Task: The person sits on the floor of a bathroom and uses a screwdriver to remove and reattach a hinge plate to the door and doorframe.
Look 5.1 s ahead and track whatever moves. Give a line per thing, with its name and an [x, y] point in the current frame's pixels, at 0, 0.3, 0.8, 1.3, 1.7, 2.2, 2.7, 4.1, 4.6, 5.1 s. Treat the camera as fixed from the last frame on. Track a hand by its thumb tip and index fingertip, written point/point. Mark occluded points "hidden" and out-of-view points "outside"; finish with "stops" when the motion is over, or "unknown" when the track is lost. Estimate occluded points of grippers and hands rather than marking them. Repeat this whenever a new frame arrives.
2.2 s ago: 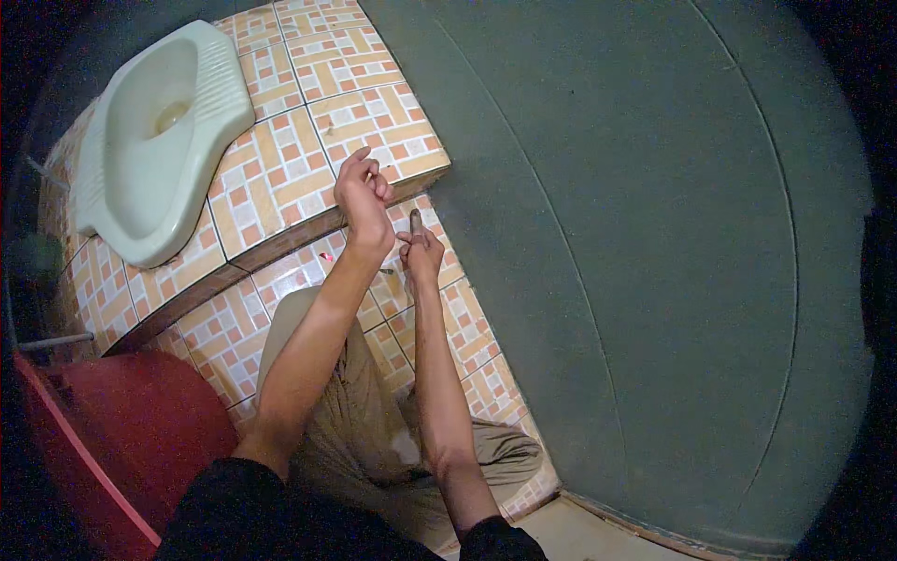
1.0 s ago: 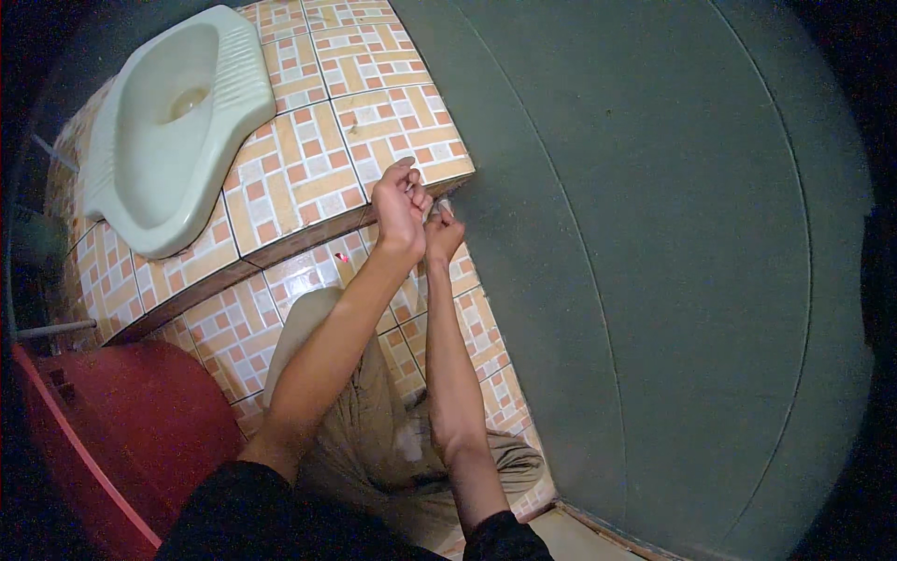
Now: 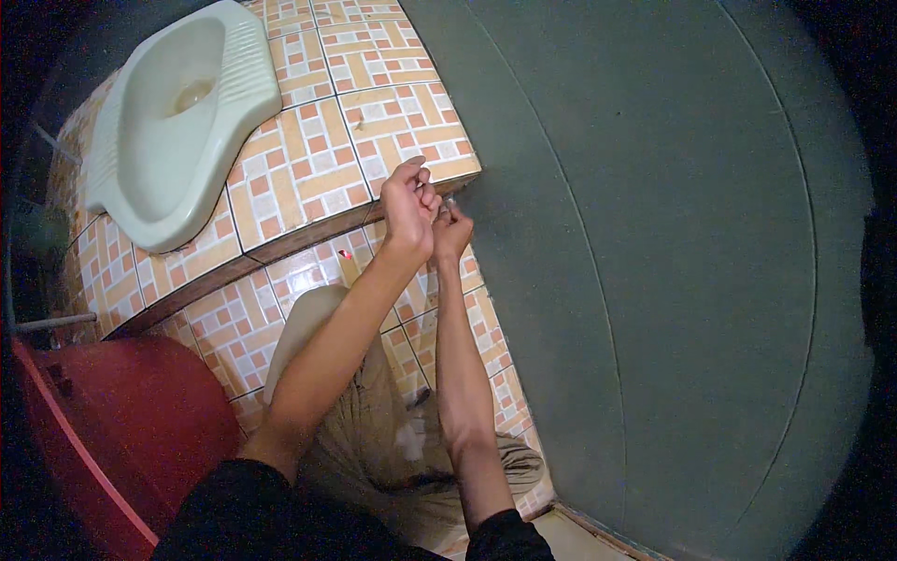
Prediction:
metal hinge plate: [448, 208] [446, 205] [446, 208] [444, 211] [444, 211] [445, 213] [442, 213] [442, 212] [483, 197] [449, 206]
right hand: [444, 209]/[445, 203] [443, 211]/[438, 206] [444, 217]/[437, 209] [450, 213]/[445, 203] [447, 216]/[444, 195] [449, 212]/[446, 197] [446, 218]/[446, 196] [452, 219]/[449, 199] [483, 206]/[492, 192] [443, 205]/[435, 198]

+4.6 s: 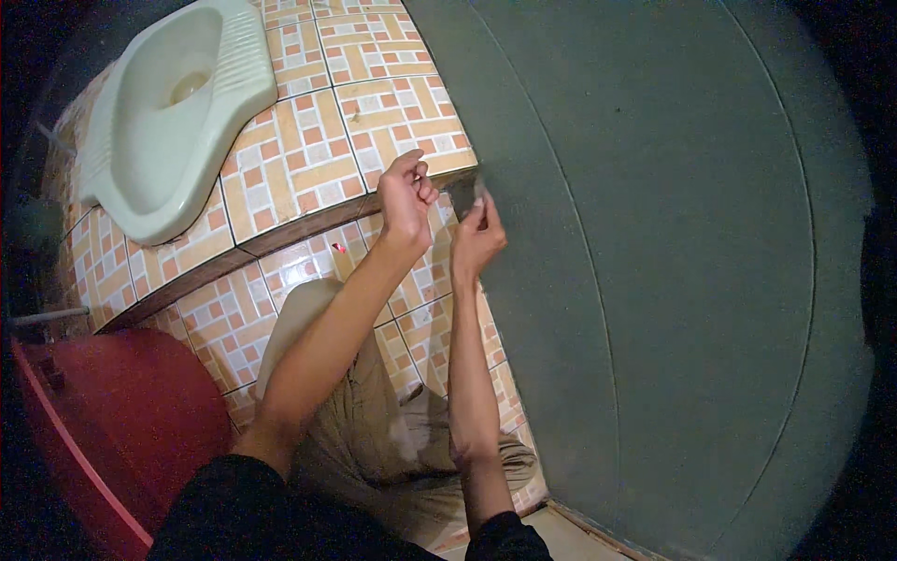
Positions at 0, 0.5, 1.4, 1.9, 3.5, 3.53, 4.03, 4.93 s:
metal hinge plate: [479, 192] [444, 201] [439, 202] hidden [440, 203] stops
right hand: [478, 201]/[488, 187] [438, 200]/[431, 192] [437, 195]/[428, 200] [432, 201]/[428, 197] [440, 207]/[436, 205] stops

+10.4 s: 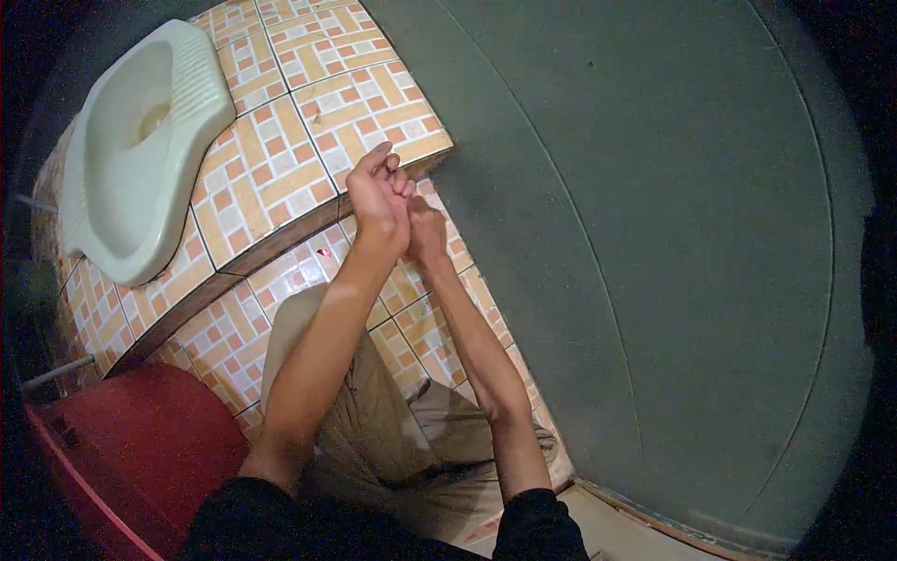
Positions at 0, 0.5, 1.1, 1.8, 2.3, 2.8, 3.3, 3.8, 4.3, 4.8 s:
metal hinge plate: [436, 216] [442, 242] [484, 327] [468, 298] [521, 65] [690, 61] [578, 133] [415, 187] [414, 166] [397, 162]
left hand: [380, 150]/[389, 144] [399, 163]/[409, 164] [503, 296]/[467, 305] [465, 303]/[456, 306] [532, 63]/[498, 66] [677, 72]/[699, 60] [582, 142]/[573, 117] [411, 174]/[416, 183] [409, 157]/[415, 160] [394, 154]/[397, 154]
right hand: [406, 212]/[406, 201] [442, 253]/[444, 240] [479, 345]/[475, 332] [469, 341]/[464, 329] [458, 334]/[455, 322] [457, 333]/[452, 321] [457, 334]/[453, 323] [460, 339]/[454, 330] stops

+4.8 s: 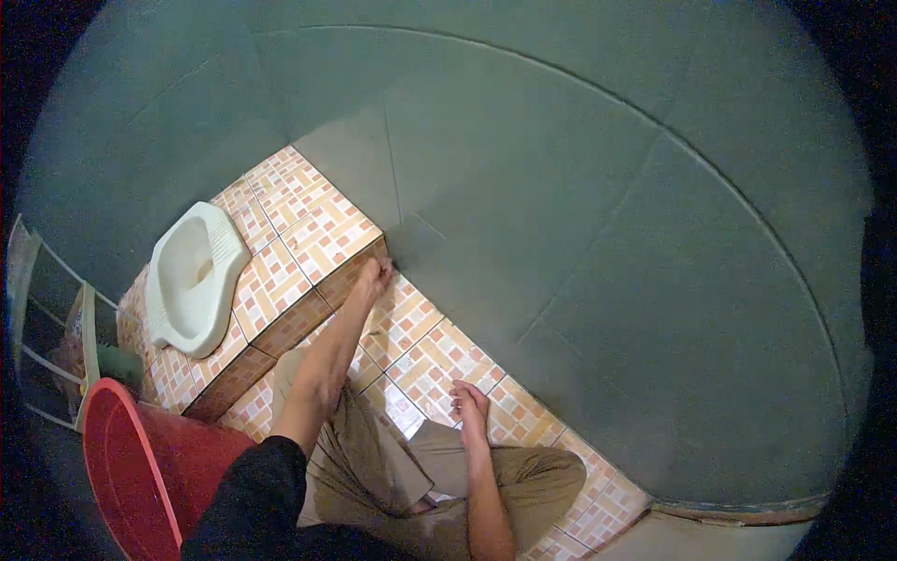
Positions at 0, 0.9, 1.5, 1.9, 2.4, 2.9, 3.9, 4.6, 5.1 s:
left hand: [383, 260]/[384, 259] [396, 274]/[397, 271] [396, 270]/[399, 269] [398, 268]/[402, 264] [390, 268]/[392, 264] [380, 265]/[383, 259] [400, 268]/[400, 265] [395, 263]/[397, 260] [390, 269]/[392, 265]

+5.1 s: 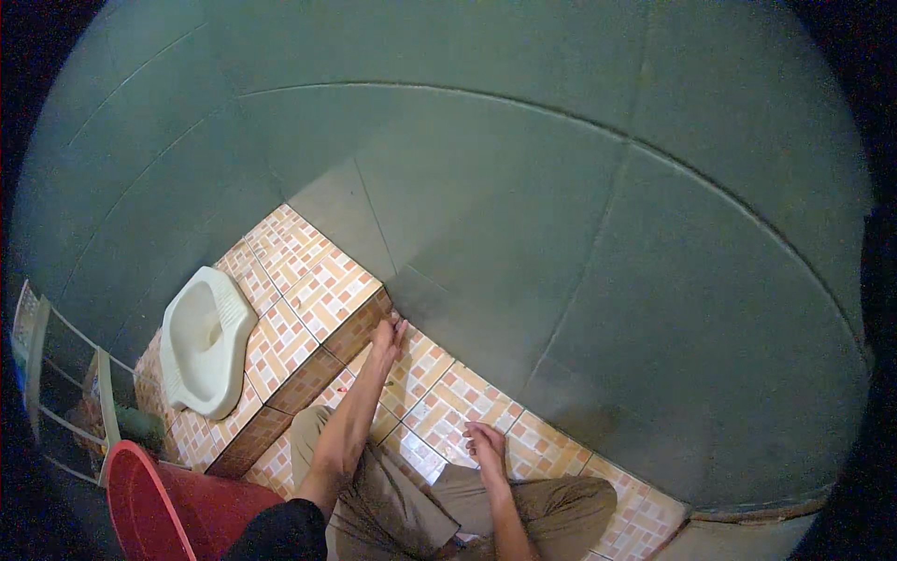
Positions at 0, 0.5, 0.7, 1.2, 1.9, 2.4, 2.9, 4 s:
metal hinge plate: [395, 318] [401, 315] [394, 314] [401, 322] [388, 318] [423, 350] [440, 400] [471, 418]
left hand: [394, 318]/[395, 313] [392, 313]/[395, 311] [388, 309]/[389, 306] [390, 319]/[391, 315] [387, 311]/[390, 311] [411, 339]/[415, 343] [432, 397]/[428, 396] [456, 414]/[467, 404]

